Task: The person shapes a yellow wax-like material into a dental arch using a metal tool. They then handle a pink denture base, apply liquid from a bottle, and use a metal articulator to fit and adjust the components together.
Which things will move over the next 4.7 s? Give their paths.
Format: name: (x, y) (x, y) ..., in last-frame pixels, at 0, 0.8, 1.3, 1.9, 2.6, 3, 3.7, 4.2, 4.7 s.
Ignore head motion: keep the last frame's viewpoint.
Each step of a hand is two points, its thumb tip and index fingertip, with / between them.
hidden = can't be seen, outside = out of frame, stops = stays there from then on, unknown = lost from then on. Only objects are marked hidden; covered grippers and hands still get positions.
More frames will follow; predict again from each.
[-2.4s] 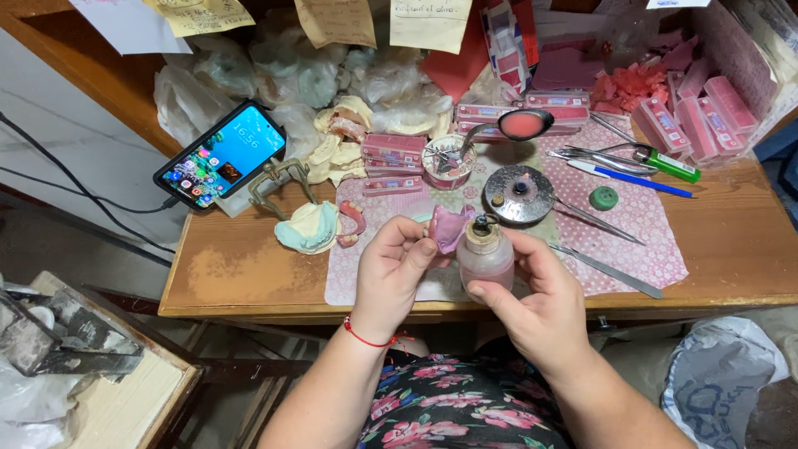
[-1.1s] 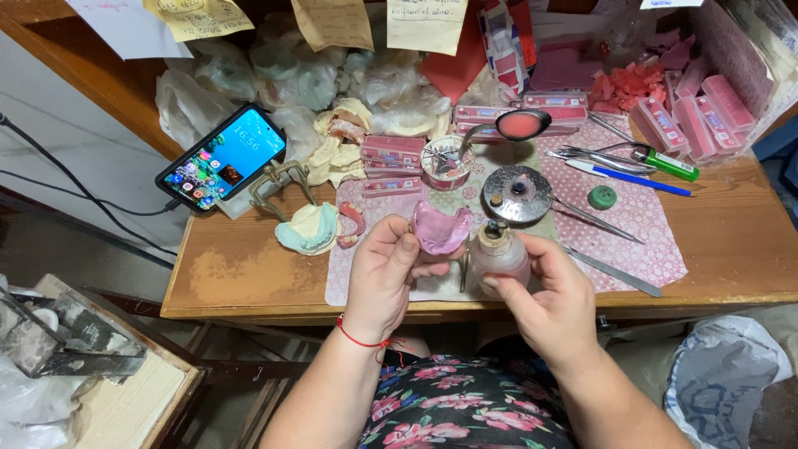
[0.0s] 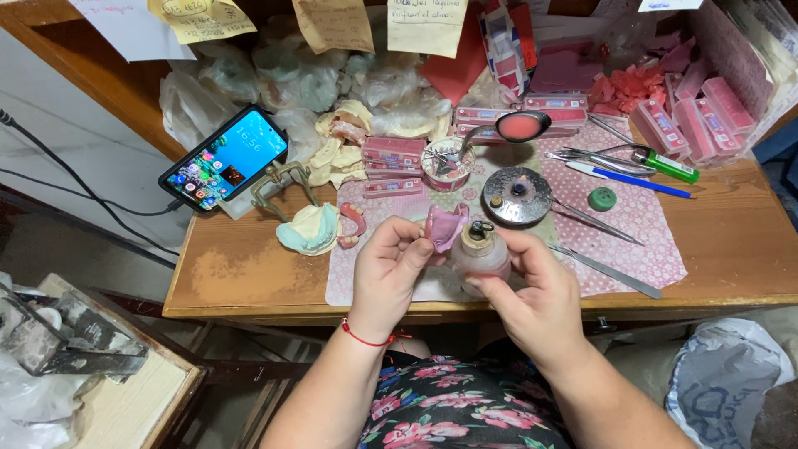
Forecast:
pink wax upper denture: (445, 227) (445, 228) (441, 230) (440, 227) (440, 230) (428, 233) (366, 228) (407, 234) (412, 233)
plastic alcohol torch bottle: (480, 256) (487, 260) (494, 257) (477, 270) (504, 259) (529, 267) (761, 231) (734, 230) (734, 230)
left hand: (426, 241)/(425, 240) (423, 235)/(425, 236) (413, 233)/(420, 237) (415, 232)/(420, 237) (415, 230)/(423, 236) (407, 236)/(411, 231) (350, 249)/(346, 240) (397, 256)/(399, 246) (406, 255)/(408, 221)
right hand: (472, 279)/(488, 234) (480, 280)/(493, 240) (488, 274)/(502, 240) (476, 288)/(485, 252) (501, 272)/(510, 244) (519, 283)/(531, 249) (768, 230)/(751, 232) (556, 263)/(561, 255) (484, 254)/(484, 235)

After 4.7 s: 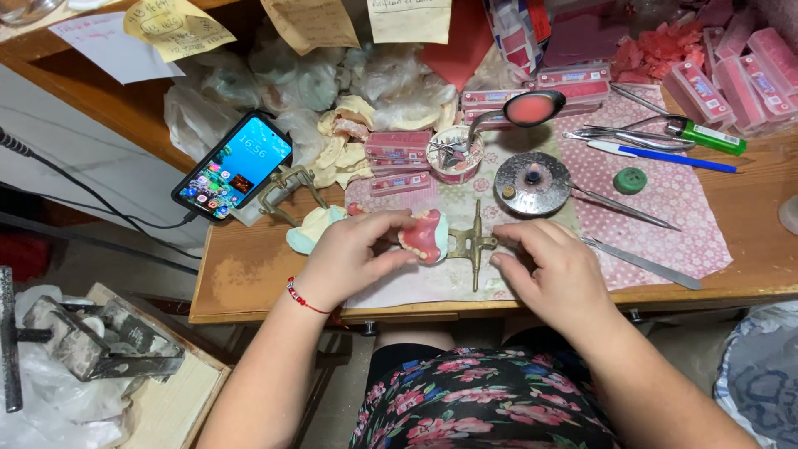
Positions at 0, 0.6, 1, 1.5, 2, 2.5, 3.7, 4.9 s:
pink wax upper denture: (420, 237) (419, 241) (426, 258) (423, 277) (425, 282) (430, 285) (440, 283) (452, 279)
brass articulator arm with blue-white cast: (463, 242) (460, 248) (471, 249) (462, 256) (462, 259) (463, 262) (474, 249) (488, 240)
left hand: (416, 260)/(416, 224) (405, 234)/(402, 197) (426, 268)/(416, 217) (436, 275)/(431, 232) (439, 282)/(435, 238) (441, 283)/(435, 247) (456, 276)/(437, 241) (459, 290)/(455, 230)
right hand: (499, 254)/(497, 235) (495, 251)/(492, 239) (507, 251)/(501, 237) (503, 259)/(499, 251) (509, 266)/(507, 259) (509, 272)/(507, 266) (459, 275)/(464, 273) (478, 270)/(497, 272)

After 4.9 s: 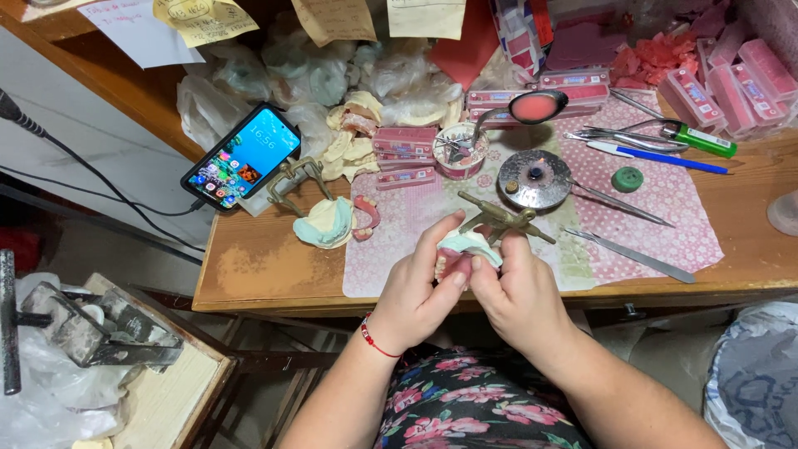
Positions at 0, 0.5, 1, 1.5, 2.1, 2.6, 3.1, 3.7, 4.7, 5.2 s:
pink wax upper denture: (454, 266) (451, 267) (444, 269) (448, 275) (450, 276) (449, 278) (448, 283) (462, 301) (456, 282) (457, 279)
brass articulator arm with blue-white cast: (489, 228) (487, 230) (482, 237) (486, 245) (489, 243) (486, 243) (484, 248) (486, 262) (485, 242) (489, 241)
left hand: (460, 275)/(458, 218) (456, 275)/(460, 218) (454, 267)/(452, 225) (454, 276)/(459, 230) (454, 277)/(458, 230) (460, 275)/(456, 232) (462, 280)/(458, 241) (458, 286)/(456, 251) (459, 283)/(458, 230) (459, 283)/(464, 232)
right hand: (478, 258)/(497, 261) (476, 262)/(496, 268) (472, 266)/(490, 273) (471, 268)/(476, 251) (471, 268)/(474, 252) (474, 270)/(487, 270) (474, 279)/(484, 273) (491, 308)/(494, 296) (481, 273)/(481, 265) (480, 270)/(487, 269)

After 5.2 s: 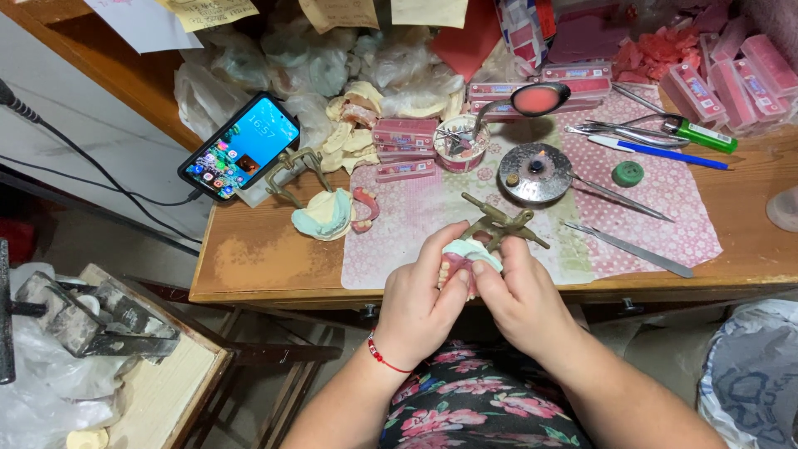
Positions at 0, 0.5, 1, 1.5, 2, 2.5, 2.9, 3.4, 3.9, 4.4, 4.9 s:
pink wax upper denture: (458, 272) (459, 268) (458, 266) (448, 277) (451, 295) (457, 300) (460, 298) (464, 293) (465, 291) (457, 278) (463, 284)
brass articulator arm with blue-white cast: (490, 234) (498, 229) (500, 233) (480, 243) (483, 254) (486, 254) (486, 254) (485, 251) (486, 251) (484, 253) (485, 285)
left hand: (460, 276)/(465, 225) (469, 287)/(467, 213) (465, 275)/(470, 216) (445, 277)/(447, 235) (464, 287)/(456, 242) (470, 292)/(462, 244) (469, 292)/(462, 243) (468, 285)/(463, 240) (466, 279)/(463, 239) (460, 286)/(456, 244) (459, 293)/(468, 269)
right hand: (481, 264)/(488, 263) (488, 261)/(491, 249) (486, 261)/(491, 254) (483, 277)/(480, 269) (476, 292)/(473, 262) (485, 300)/(483, 270) (490, 298)/(486, 267) (486, 290)/(484, 260) (491, 280)/(486, 255) (515, 281)/(517, 255) (491, 276)/(474, 266)

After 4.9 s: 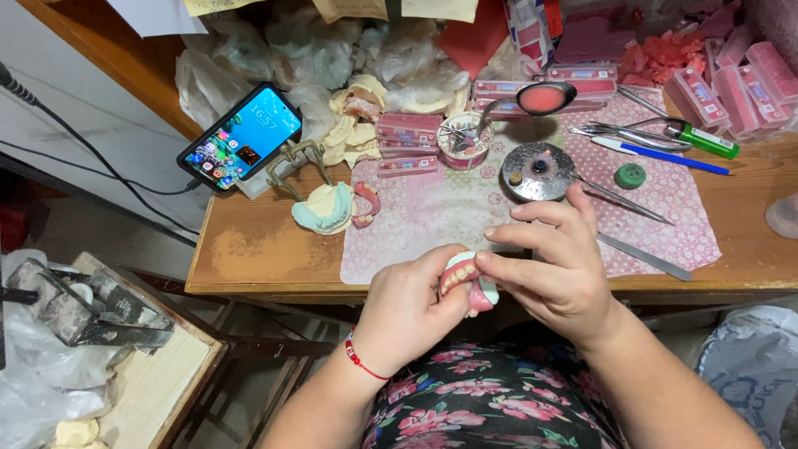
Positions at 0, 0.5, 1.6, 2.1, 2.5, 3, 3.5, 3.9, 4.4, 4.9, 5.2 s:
pink wax upper denture: (465, 281) (466, 281) (467, 286) (437, 270) (452, 276) (488, 297) hidden hidden hidden (460, 279) (469, 267)
brass articulator arm with blue-white cast: (487, 282) (492, 285) (492, 286) (481, 245) (477, 248) (494, 273) (493, 301) (499, 305) (490, 287) (491, 248) (509, 231)
left hand: (462, 290)/(471, 266) (467, 292)/(474, 263) (468, 291)/(479, 268) (447, 270)/(456, 247) (464, 267)/(461, 237) (483, 289)/(478, 258) (492, 308)/(486, 270) (485, 311)/(478, 271) (477, 301)/(462, 260) (468, 278)/(461, 242) (449, 272)/(463, 225)

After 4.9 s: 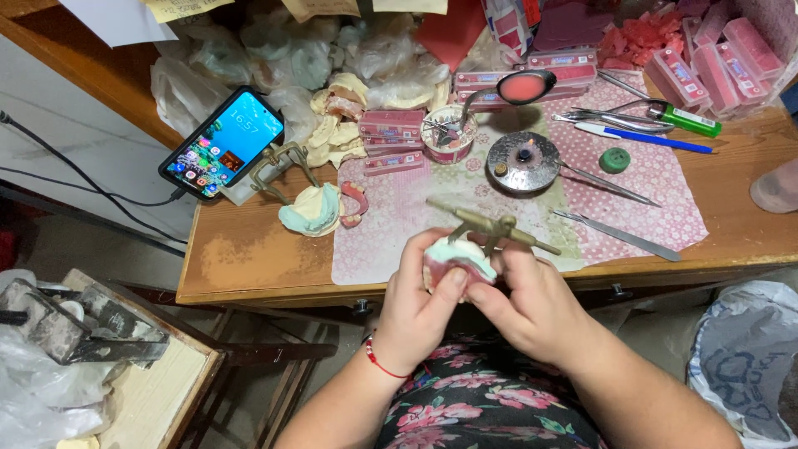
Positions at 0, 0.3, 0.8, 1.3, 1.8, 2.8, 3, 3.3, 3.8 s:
pink wax upper denture: (449, 273) (457, 261) (431, 269) (436, 279) (433, 282) (446, 251) (447, 251) (452, 251) (451, 245)
brass articulator arm with blue-white cast: (478, 241) (495, 222) (480, 252) (483, 266) (482, 269) (486, 270) (486, 270) (488, 274) (497, 274)
left hand: (456, 272)/(448, 236) (436, 267)/(449, 219) (430, 265)/(436, 225) (446, 273)/(450, 243) (447, 275)/(448, 250) (454, 295)/(450, 262) (452, 294)/(447, 257) (450, 293)/(452, 261) (446, 291)/(459, 276)
right hand: (473, 289)/(489, 260) (487, 260)/(471, 245) (502, 325)/(489, 218) (501, 274)/(479, 244) (497, 279)/(479, 254) (523, 264)/(499, 259) (521, 263)/(497, 256) (515, 278)/(501, 266) (499, 292)/(502, 258)

